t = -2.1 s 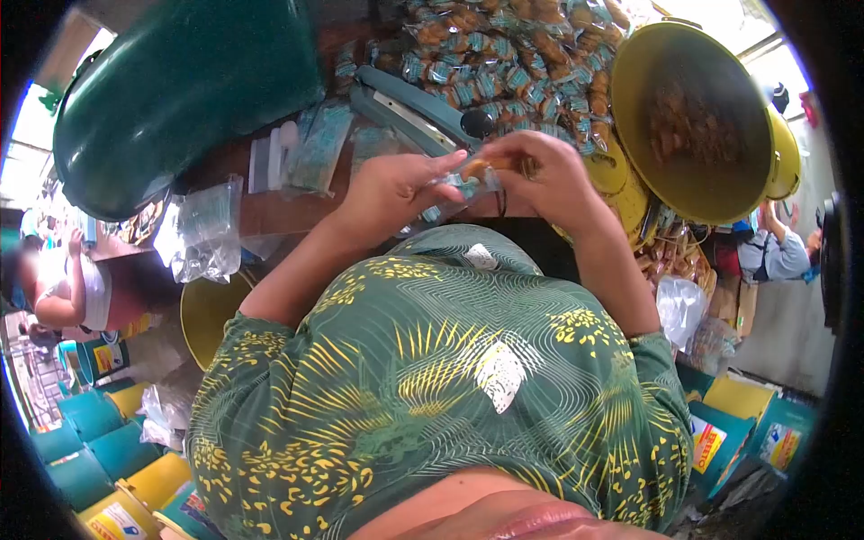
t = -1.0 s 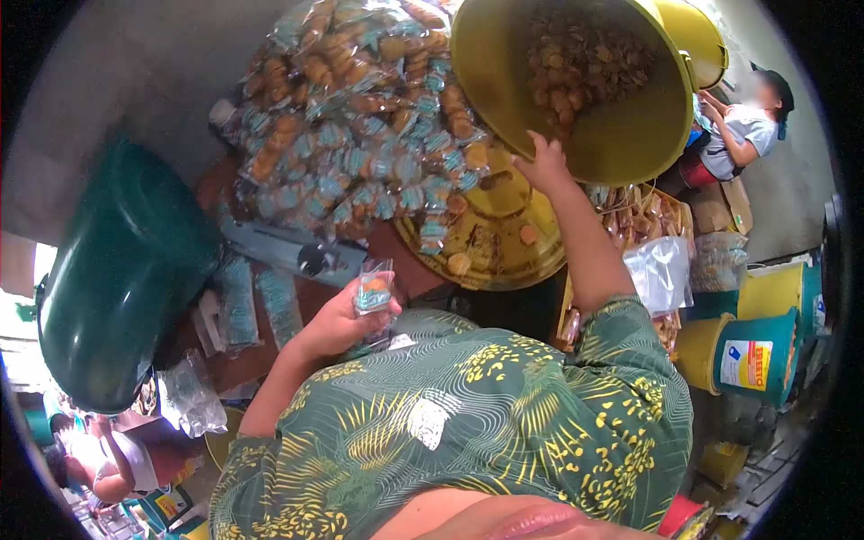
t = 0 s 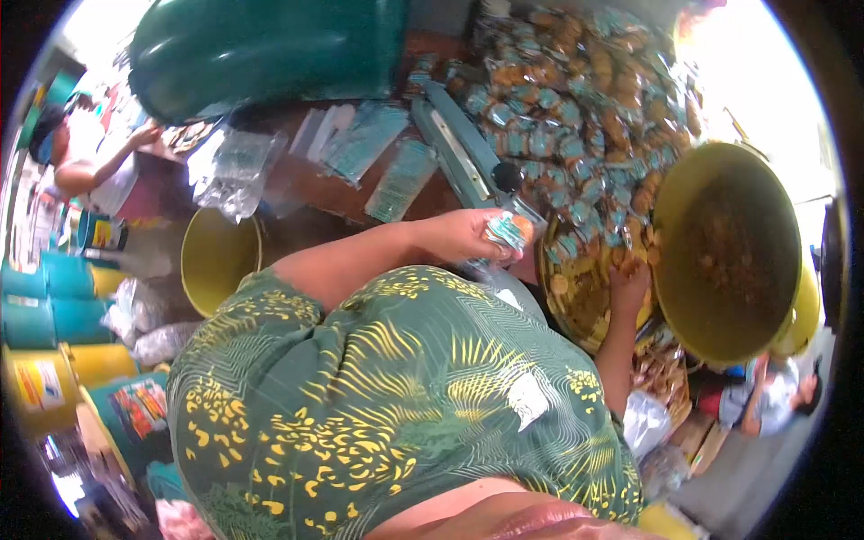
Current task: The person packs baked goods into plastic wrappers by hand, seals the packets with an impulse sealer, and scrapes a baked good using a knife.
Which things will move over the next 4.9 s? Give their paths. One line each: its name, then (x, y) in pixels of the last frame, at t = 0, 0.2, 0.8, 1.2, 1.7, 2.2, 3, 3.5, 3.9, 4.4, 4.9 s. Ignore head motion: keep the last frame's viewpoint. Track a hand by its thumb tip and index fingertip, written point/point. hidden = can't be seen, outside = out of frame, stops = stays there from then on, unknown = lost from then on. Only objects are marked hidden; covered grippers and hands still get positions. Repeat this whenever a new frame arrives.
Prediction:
clear and teal biscuit packet: (506, 234) (482, 229) (457, 212) (520, 242) (540, 272) (540, 232) (526, 232) (526, 286) (476, 216) (452, 189) (446, 187)
handful of round biscuits: (622, 256) (619, 264) (614, 289) (625, 297) (586, 279) (561, 211) hidden hidden hidden hidden hidden
left hand: (513, 257)/(524, 242) (486, 251)/(501, 230) (459, 234)/(471, 222) (507, 260)/(525, 245) (526, 289)/(552, 280) (559, 256)/(567, 239) (534, 253)/(542, 243) (493, 178)/(527, 221) (475, 223)/(482, 205) (450, 185)/(457, 176) (461, 160)/(471, 182)
right hand: (613, 268)/(632, 258) (601, 271)/(625, 264) (599, 291)/(620, 285) (614, 290)/(624, 288) (600, 275)/(601, 266) (571, 206)/(574, 201) (566, 203)/(573, 198) (562, 217)/(601, 170) (514, 201)/(528, 166) (529, 179)/(535, 151) (523, 191)/(515, 163)

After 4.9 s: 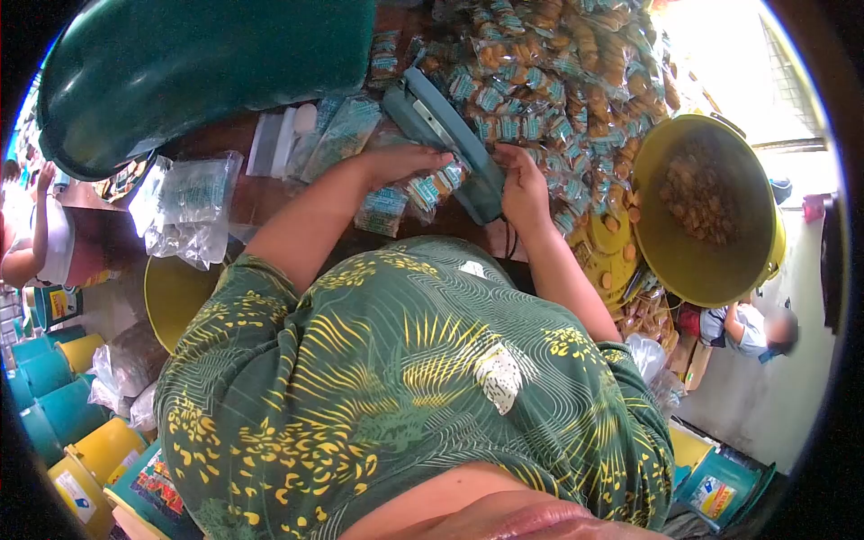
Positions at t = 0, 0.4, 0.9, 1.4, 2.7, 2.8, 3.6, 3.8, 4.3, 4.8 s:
clear and teal biscuit packet: (435, 185) (426, 182) (469, 191) hidden hidden hidden hidden hidden hidden hidden
left hand: (450, 155)/(458, 174) (449, 182)/(444, 165) (406, 201)/(406, 179) (308, 121)/(302, 102) (316, 149)/(298, 131) (315, 150)/(296, 133) (315, 160)/(300, 149) (346, 154)/(333, 142) (413, 160)/(402, 146) (431, 160)/(422, 146)
right hand: (513, 177)/(501, 150) (509, 167)/(501, 145) (519, 171)/(514, 167) (641, 270)/(641, 259) (590, 276)/(589, 270) (585, 277)/(585, 270) (567, 313)/(567, 303) (565, 328)/(566, 317) (556, 341)/(558, 331) (556, 332)/(558, 322)

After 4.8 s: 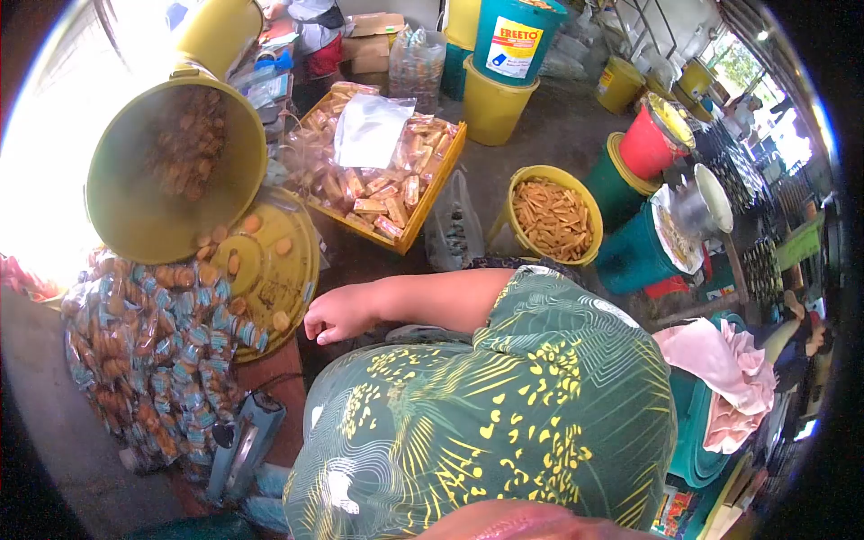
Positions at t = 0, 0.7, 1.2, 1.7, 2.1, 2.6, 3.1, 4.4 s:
left hand: (255, 462)/(249, 466) (247, 446)/(242, 449) (244, 439)/(238, 440) (242, 458)/(237, 458) outside outside outside/(250, 531) (291, 495)/(288, 498)
right hand: (323, 344)/(317, 338) (344, 340)/(339, 332) (354, 337)/(347, 330) (359, 338)/(354, 332) (321, 343)/(312, 338) (276, 368)/(263, 369) (269, 331)/(256, 333) (216, 257)/(202, 255)

